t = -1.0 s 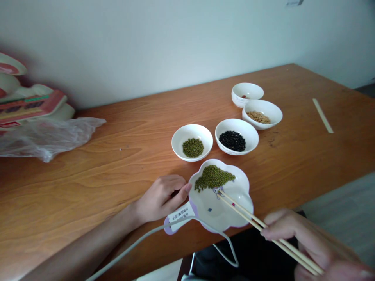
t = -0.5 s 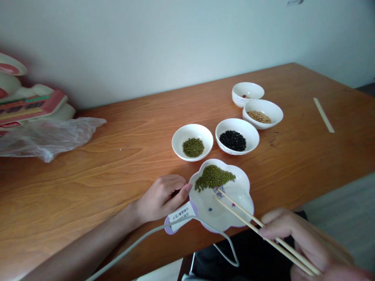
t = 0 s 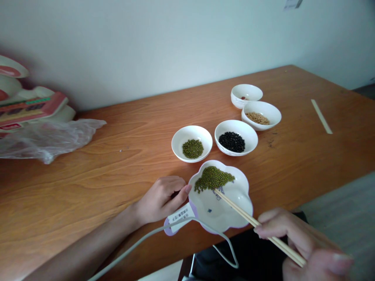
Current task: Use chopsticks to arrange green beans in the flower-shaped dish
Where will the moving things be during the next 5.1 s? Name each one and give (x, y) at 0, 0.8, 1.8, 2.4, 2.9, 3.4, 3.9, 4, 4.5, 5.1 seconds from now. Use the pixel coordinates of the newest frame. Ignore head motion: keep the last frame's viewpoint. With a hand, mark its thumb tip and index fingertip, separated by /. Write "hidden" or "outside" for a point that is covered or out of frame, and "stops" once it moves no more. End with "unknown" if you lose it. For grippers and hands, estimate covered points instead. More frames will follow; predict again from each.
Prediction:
pair of wooden chopsticks: (269, 234) (269, 236) (278, 191) (275, 178) (262, 170) (274, 204) (271, 210) (271, 210) (272, 213) (269, 210)

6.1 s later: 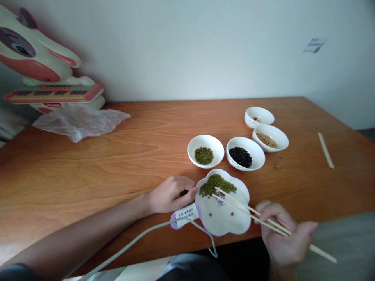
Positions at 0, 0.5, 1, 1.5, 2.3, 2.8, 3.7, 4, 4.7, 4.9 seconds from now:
pair of wooden chopsticks: (266, 220) (264, 220) (263, 221) (261, 221) (266, 222) (265, 220) (265, 221) (271, 222) (297, 203) (293, 219)
right hand: (322, 231)/(262, 222) (307, 222)/(259, 222) (304, 223)/(257, 222) (305, 226)/(255, 222) (330, 236)/(263, 226) (312, 224)/(259, 221) (309, 224)/(258, 223) (331, 236)/(269, 226) outside/(289, 200) (322, 218)/(290, 218)

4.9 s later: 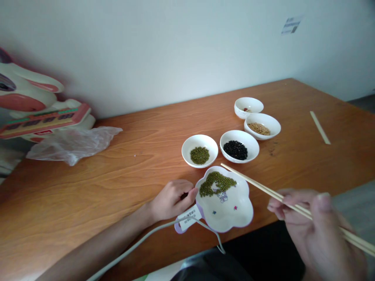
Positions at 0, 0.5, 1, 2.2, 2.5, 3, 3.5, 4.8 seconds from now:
pair of wooden chopsticks: (289, 204) (288, 206) (294, 212) (263, 213) (259, 209) (256, 208) (247, 207) (249, 210)
flower-shaped dish with purple rim: (224, 199) (224, 199) (224, 199) (224, 199) (219, 200) (209, 203) stops
left hand: (196, 192)/(187, 201) (197, 193)/(186, 202) (196, 194)/(186, 202) (197, 193)/(190, 203) (193, 191)/(183, 202) (184, 189)/(175, 198) (186, 188)/(178, 197) (187, 189)/(178, 196)
right hand: (316, 198)/(287, 203) (285, 203)/(274, 200) (280, 204)/(266, 204) (290, 217)/(253, 207) (293, 216)/(253, 206) (296, 217)/(250, 205) (265, 208)/(238, 199) (270, 209)/(242, 205)

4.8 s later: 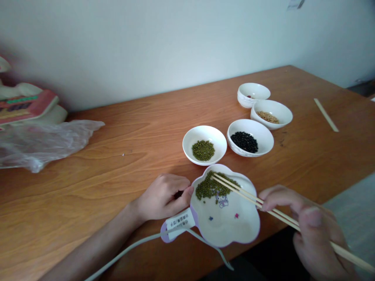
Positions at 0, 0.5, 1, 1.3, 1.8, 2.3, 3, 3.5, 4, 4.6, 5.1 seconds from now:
pair of wooden chopsticks: (278, 215) (280, 216) (276, 218) (277, 217) (283, 215) (289, 212) (275, 222) (282, 220) (292, 226) (289, 223) (297, 229)
right hand: (311, 215)/(266, 208) (312, 213)/(274, 212) (331, 234)/(267, 214) (319, 216)/(270, 213) unknown

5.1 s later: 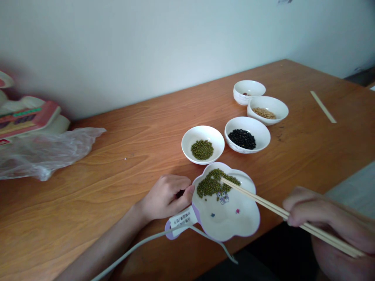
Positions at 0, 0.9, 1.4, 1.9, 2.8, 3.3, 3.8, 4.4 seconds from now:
pair of wooden chopsticks: (294, 220) (289, 218) (284, 216) (306, 202) (295, 218) (292, 216) (295, 220) (299, 224)
right hand: outside/(291, 225) outside/(281, 221) outside/(278, 219) outside/(310, 209) outside/(282, 217) outside/(281, 217) unknown

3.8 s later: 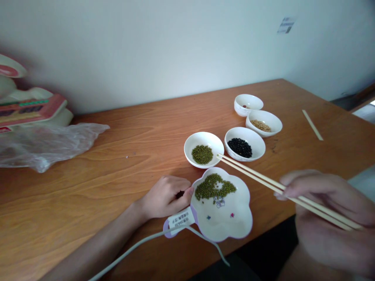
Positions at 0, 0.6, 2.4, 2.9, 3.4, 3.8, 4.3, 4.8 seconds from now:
pair of wooden chopsticks: (284, 223) (287, 227) hidden (276, 217) (282, 220) (283, 221) (281, 219) (279, 220)

